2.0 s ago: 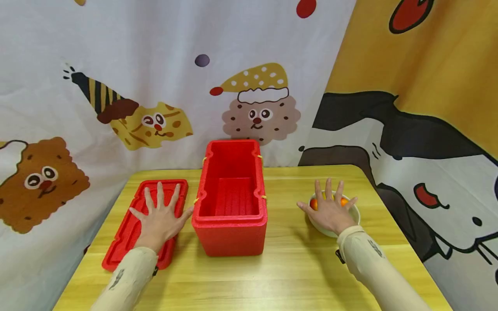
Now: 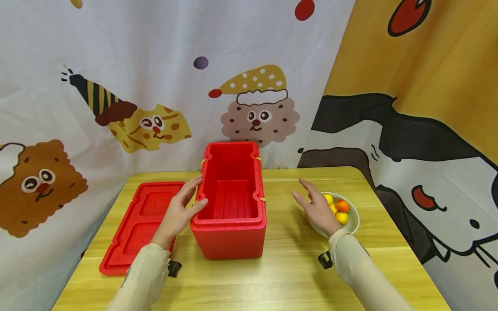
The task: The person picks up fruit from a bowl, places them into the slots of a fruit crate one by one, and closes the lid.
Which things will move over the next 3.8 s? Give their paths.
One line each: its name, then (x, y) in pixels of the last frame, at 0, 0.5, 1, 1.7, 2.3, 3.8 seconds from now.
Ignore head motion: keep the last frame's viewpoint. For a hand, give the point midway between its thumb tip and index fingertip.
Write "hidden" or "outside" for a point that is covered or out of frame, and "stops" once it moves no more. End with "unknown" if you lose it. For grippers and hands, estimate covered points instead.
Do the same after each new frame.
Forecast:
small yellow fruit: (333, 209) hidden hidden (329, 217) (329, 217) (314, 173)
right hand: (299, 186) (308, 194) (314, 203) (329, 216) (328, 216) (313, 171)

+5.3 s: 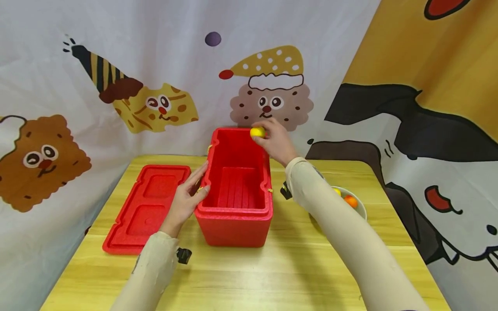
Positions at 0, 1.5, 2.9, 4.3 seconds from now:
small yellow fruit: (257, 132) (230, 170) stops
right hand: (254, 132) (244, 145) (296, 157) (335, 193)

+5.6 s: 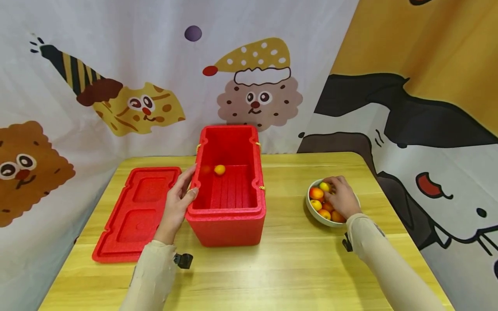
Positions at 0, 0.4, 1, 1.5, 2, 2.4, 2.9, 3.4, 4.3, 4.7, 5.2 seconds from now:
small yellow fruit: (324, 187) (324, 187) (324, 177) (308, 157) (274, 144) (259, 134) (243, 135) (237, 137) (237, 167) stops
right hand: (326, 188) (327, 188) (327, 176) (307, 156) (277, 143) (263, 134) (248, 133) (240, 137) (234, 140) (236, 141) (243, 136)

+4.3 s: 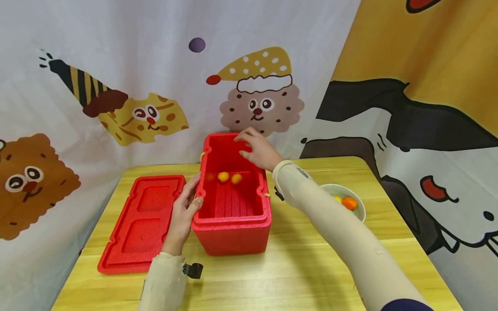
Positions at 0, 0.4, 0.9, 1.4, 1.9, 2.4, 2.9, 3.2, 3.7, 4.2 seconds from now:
right hand: (237, 147) (239, 148) (246, 142) (268, 141) (297, 154) (316, 167) (323, 186) (324, 193) (320, 199) (321, 199)

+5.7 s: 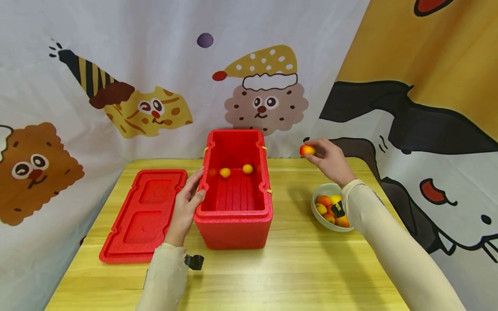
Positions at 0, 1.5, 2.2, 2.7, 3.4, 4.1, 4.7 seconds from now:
small red-orange fruit: (307, 151) (248, 141) (239, 145) (250, 180) stops
right hand: (306, 150) (246, 143) (240, 148) (238, 148) (245, 145) (269, 143) (300, 152)

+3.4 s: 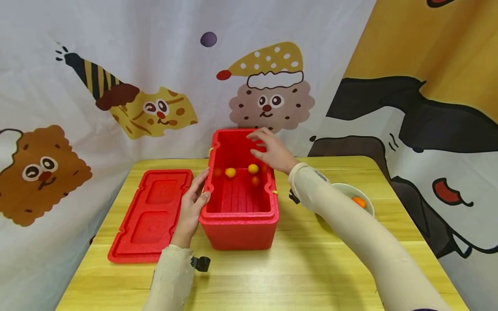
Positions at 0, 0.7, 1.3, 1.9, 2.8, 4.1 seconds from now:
right hand: (250, 145) (274, 142) (307, 152) (332, 167) (329, 202) (327, 208)

